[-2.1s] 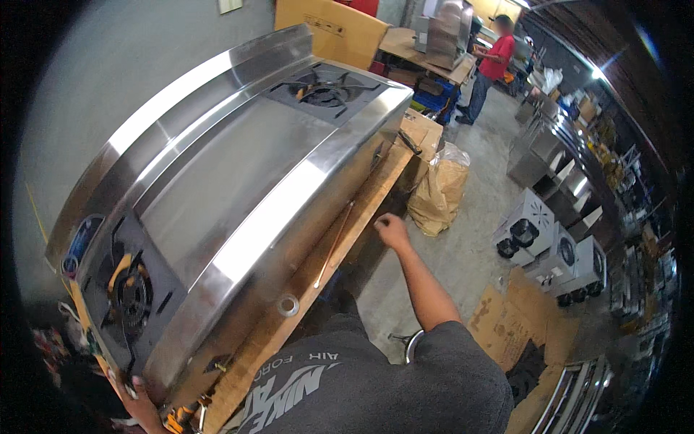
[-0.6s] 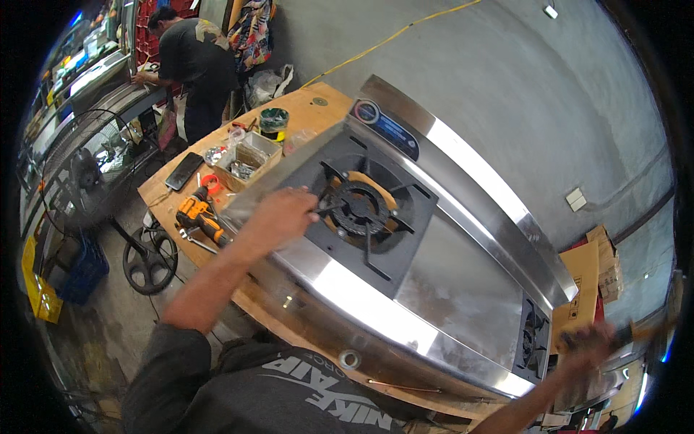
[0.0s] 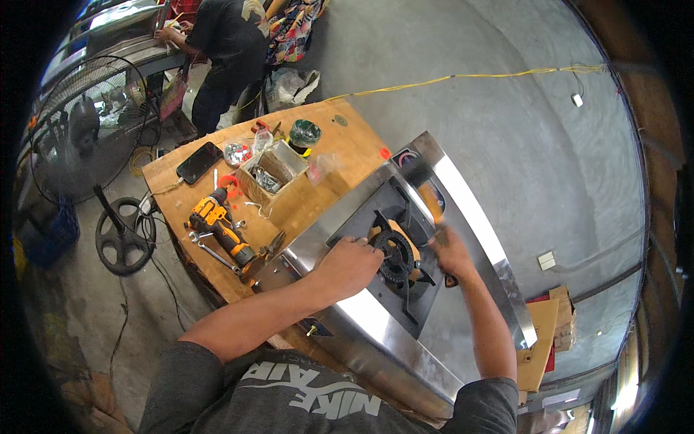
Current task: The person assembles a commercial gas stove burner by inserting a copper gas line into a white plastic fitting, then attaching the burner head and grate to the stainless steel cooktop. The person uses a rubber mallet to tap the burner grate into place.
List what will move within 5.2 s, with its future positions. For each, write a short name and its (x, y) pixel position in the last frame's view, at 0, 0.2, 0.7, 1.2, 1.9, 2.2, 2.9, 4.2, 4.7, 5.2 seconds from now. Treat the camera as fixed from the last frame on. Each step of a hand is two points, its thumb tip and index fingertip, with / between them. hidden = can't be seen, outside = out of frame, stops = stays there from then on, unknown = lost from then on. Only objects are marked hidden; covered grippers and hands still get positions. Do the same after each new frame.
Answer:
rubber mallet with yellow and black handle: (437, 217) (447, 189) (445, 188) (489, 180) (441, 339) (508, 306) (475, 235) (424, 201) (423, 217) (491, 267)
left hand: (369, 265)/(368, 260) (370, 265)/(369, 261) (376, 268)/(374, 264) (372, 265)/(369, 261) (359, 270)/(353, 261) (357, 266)/(351, 257) (360, 268)/(354, 259) (360, 266)/(352, 257) (359, 268)/(348, 260) (342, 239)/(341, 228)
right hand: (441, 229)/(453, 213) (448, 219)/(455, 206) (463, 212)/(464, 195) (468, 218)/(481, 209) (445, 370)/(459, 354) (483, 345)/(498, 332) (459, 270)/(476, 250) (425, 229)/(435, 205) (422, 247)/(431, 220) (466, 297)/(480, 286)

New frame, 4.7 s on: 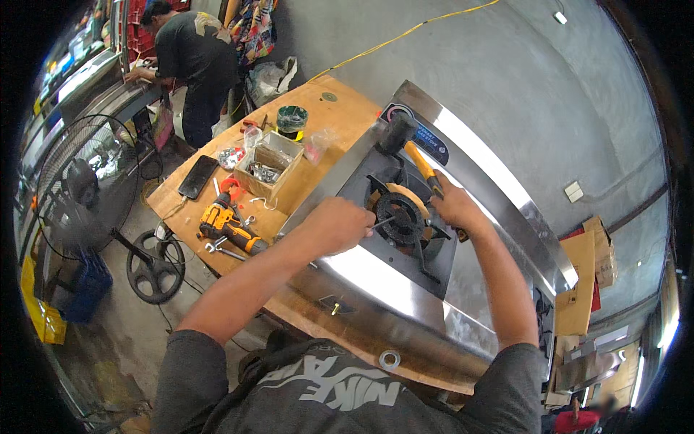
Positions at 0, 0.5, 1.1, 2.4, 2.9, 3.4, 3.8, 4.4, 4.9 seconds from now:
rubber mallet with yellow and black handle: (424, 169) (509, 207) (516, 289) (496, 279) stops
square black burner and grate assembly: (544, 320) (544, 320) (544, 320) (544, 320) (531, 321) (531, 326) (573, 321) (558, 341) (539, 343)
left hand: (368, 235)/(357, 229) (340, 210)/(338, 199) (275, 260)/(261, 244) (404, 292)/(403, 277) (529, 296)/(535, 285) (523, 303)/(529, 297) (571, 294)/(584, 289) (552, 309)/(565, 304) (528, 307)/(535, 302)
right hand: (432, 200)/(437, 171) (490, 245)/(503, 230) (511, 304)/(518, 300) (521, 317)/(526, 309) (533, 339)/(535, 338) (538, 344)/(537, 346) (573, 349)/(575, 349) (549, 365)/(550, 363) (540, 365)/(542, 360)

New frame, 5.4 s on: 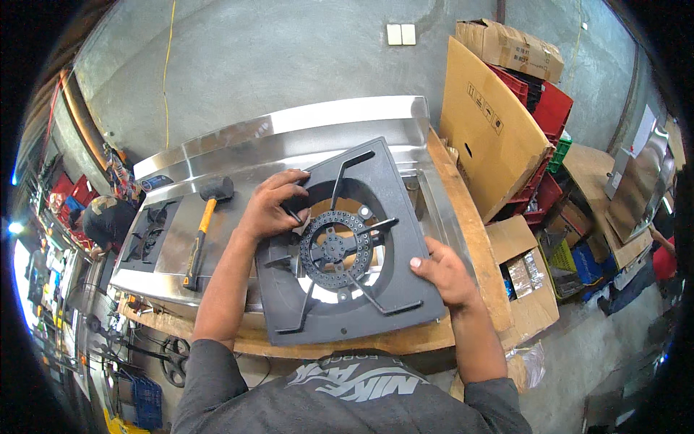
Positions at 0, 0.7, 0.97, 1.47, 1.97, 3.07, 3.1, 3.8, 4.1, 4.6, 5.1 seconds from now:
square black burner and grate assembly: (336, 248) (302, 246) (260, 221) (257, 195) (249, 253) (257, 238) (253, 237) (217, 251) stops
copper gas tube with brass nuts: hidden hidden hidden hidden hidden hidden hidden (265, 311) (277, 310) (288, 327) (299, 343)
left hand: (302, 213)/(303, 193) (254, 312)/(259, 297) (174, 248)/(177, 228) (215, 124)/(215, 118) (278, 270)/(299, 217) (219, 370)/(220, 372) (248, 390)/(249, 392) outside outside outside (227, 365)/(228, 359)
right hand: (411, 262)/(397, 246) (386, 211)/(372, 213) (370, 183)/(362, 183) (307, 170)/(308, 183) (349, 243)/(344, 248) (353, 239)/(362, 242) (349, 244)/(358, 245) (290, 337)/(288, 311) (271, 314)/(273, 301) (276, 326)/(280, 320) (298, 344)/(299, 339)

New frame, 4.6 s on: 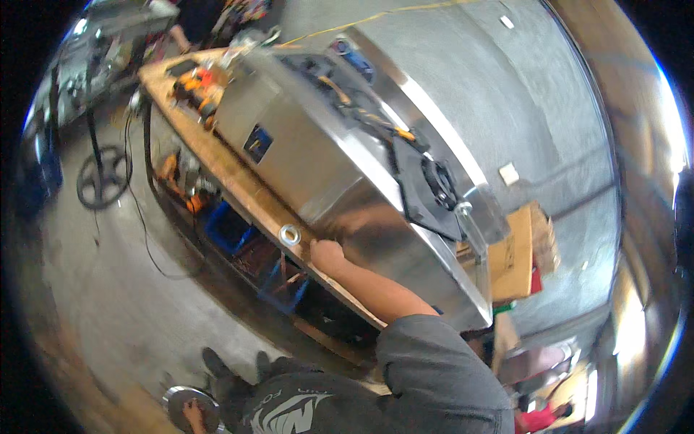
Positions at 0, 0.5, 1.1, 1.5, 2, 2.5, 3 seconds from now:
square black burner and grate assembly: (432, 187) (432, 187) (432, 187) (431, 184) (421, 180) (416, 183) (414, 183)
copper gas tube with brass nuts: (326, 263) (319, 282) (443, 270) (478, 264) stops
left hand: (192, 393)/(194, 394) (260, 257)/(256, 249) (365, 183)/(363, 171) (447, 204)/(464, 197) (452, 220)/(460, 218) stops
right hand: (314, 253)/(318, 251) (319, 283)/(317, 278) (435, 274)/(436, 261) (475, 277)/(478, 264) (470, 279)/(473, 266) (469, 264)/(472, 264) (462, 254)/(469, 251)

